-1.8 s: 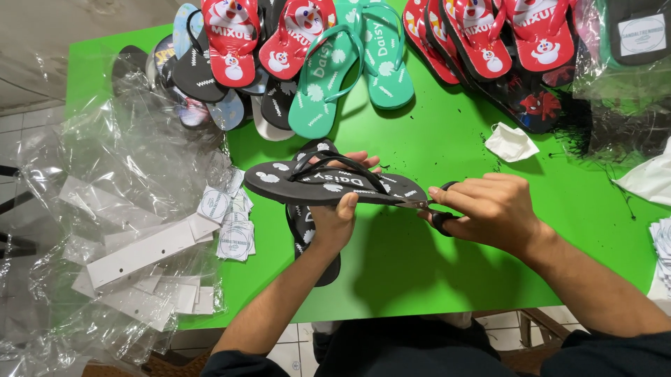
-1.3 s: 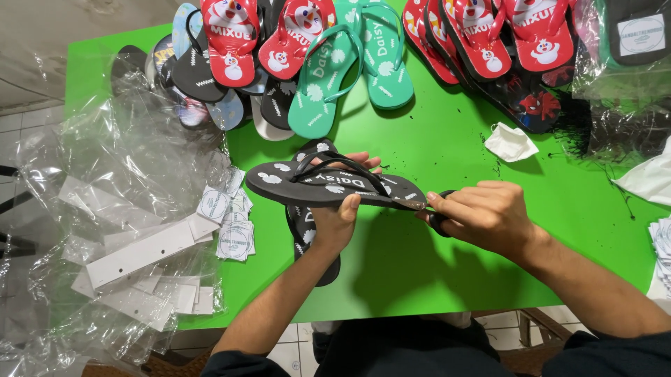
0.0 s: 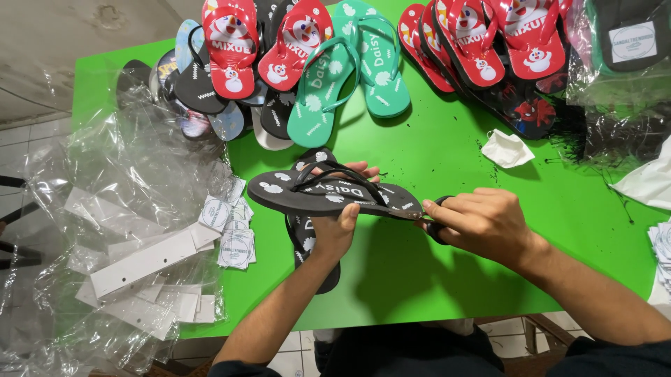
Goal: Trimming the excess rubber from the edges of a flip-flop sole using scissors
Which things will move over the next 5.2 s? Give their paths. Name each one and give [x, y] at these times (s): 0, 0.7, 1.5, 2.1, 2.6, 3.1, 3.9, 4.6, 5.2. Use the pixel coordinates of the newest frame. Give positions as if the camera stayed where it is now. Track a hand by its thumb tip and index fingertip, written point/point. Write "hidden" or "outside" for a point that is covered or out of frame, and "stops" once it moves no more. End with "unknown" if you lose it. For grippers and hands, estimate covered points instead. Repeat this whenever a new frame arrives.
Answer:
black-handled scissors: [424, 218] [425, 218] [424, 219] [422, 217] [422, 217] [423, 220] [424, 220] [422, 220] [443, 196]
left hand: [359, 204]/[320, 163] [362, 205]/[325, 167] [366, 206]/[326, 169] [370, 208]/[325, 168] [366, 207]/[323, 168] [373, 211]/[328, 174] [373, 212]/[328, 174] [377, 215]/[328, 172] [361, 236]/[328, 165]
right hand: [433, 213]/[429, 211] [434, 213]/[429, 211] [432, 216]/[429, 213] [423, 218]/[426, 208] [429, 217]/[425, 211] [429, 218]/[428, 213] [430, 218]/[428, 214] [428, 218]/[424, 214] [422, 207]/[437, 173]

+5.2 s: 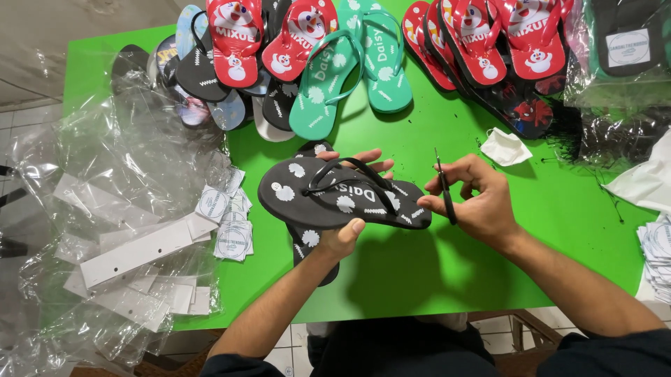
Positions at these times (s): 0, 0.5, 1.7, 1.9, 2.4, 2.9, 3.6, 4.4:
black Daisy flip-flop: [342, 196] [330, 193] [339, 186] [329, 191] [328, 163] [318, 158] stops
black-handled scissors: [445, 191] [443, 190] [434, 189] [432, 193] [436, 197] [433, 213] [422, 214] [424, 215]
left hand: [365, 226]/[333, 155] [328, 222]/[322, 143] [359, 210]/[351, 151] [354, 210]/[334, 166] [357, 185]/[321, 159] [348, 173]/[287, 153] stops
right hand: [423, 201]/[439, 168] [418, 197]/[433, 166] [417, 201]/[418, 187] [417, 206]/[424, 189] [421, 206]/[426, 189] [413, 225]/[417, 211] stops

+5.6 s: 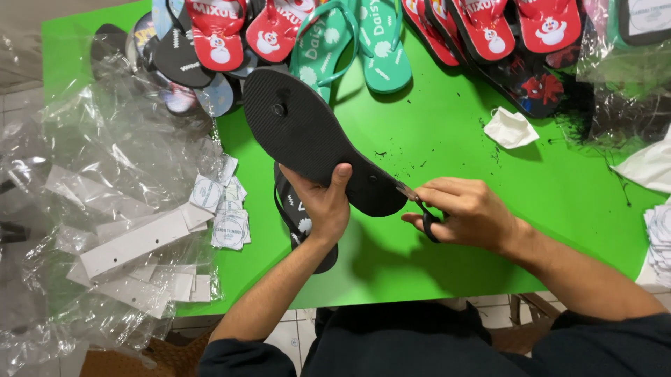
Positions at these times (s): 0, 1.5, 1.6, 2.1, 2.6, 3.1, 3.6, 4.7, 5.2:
black Daisy flip-flop: [319, 145] [326, 142] [325, 141] [325, 143] [323, 143] [322, 143] [325, 143] stops
left hand: [347, 163]/[284, 136] [353, 163]/[306, 134] [356, 164]/[307, 133] [353, 161]/[311, 139] [349, 161]/[309, 138] [350, 161]/[309, 140] [354, 163]/[311, 137] [364, 167]/[317, 139] [363, 165]/[314, 136]

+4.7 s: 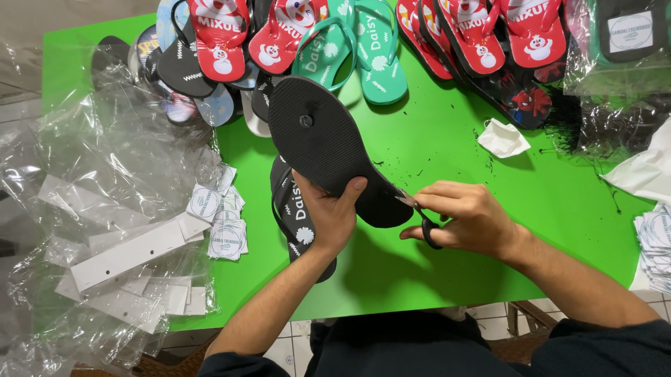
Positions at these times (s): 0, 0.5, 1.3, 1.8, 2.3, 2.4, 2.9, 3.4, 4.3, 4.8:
black Daisy flip-flop: [333, 153] [329, 152] [334, 157] [341, 158] [339, 158] [341, 160] [337, 159] [346, 160] [344, 161] [340, 159]
left hand: [364, 176]/[318, 149] [363, 173]/[315, 145] [365, 179]/[318, 150] [375, 183]/[330, 155] [368, 184]/[320, 152] [372, 184]/[324, 151] [370, 184]/[322, 154] [380, 188]/[335, 158] [378, 188]/[332, 156] [371, 185]/[320, 151]

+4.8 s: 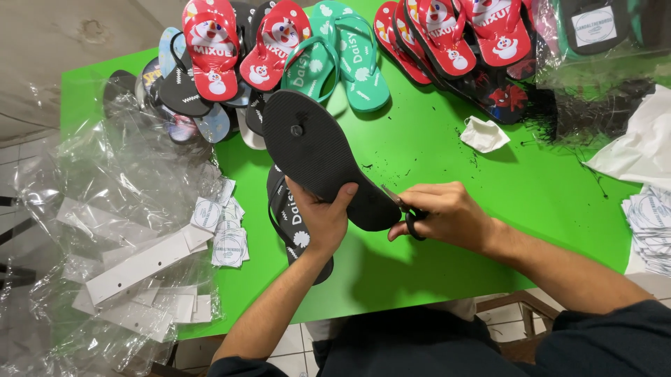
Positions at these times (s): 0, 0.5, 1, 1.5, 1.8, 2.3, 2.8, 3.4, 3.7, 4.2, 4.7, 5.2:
black Daisy flip-flop: [325, 161] [331, 165] [324, 163] [325, 164] [327, 165] [325, 164] [331, 164] [325, 162] [326, 163] [327, 163] [329, 178] [346, 186]
black-handled scissors: [407, 209] [401, 213] [404, 212] [402, 212] [402, 211] [400, 210] [400, 211] [401, 205] [400, 210] [411, 207] [409, 212] [426, 201]
left hand: [356, 184]/[307, 156] [360, 187]/[315, 158] [354, 184]/[299, 152] [358, 185]/[309, 155] [360, 187]/[311, 157] [358, 188]/[312, 158] [362, 186]/[317, 158] [358, 185]/[316, 160] [358, 187]/[312, 158] [357, 186]/[315, 156] [360, 199]/[297, 145] [348, 211]/[349, 151]
right hand: [387, 232]/[395, 210] [388, 231]/[396, 207] [384, 234]/[395, 213] [386, 228]/[392, 210] [383, 231]/[392, 209] [382, 226]/[389, 204] [385, 226]/[393, 206] [383, 227]/[390, 203] [384, 225]/[390, 207] [390, 220]/[394, 205] [393, 212]/[397, 206] [395, 227]/[403, 199]

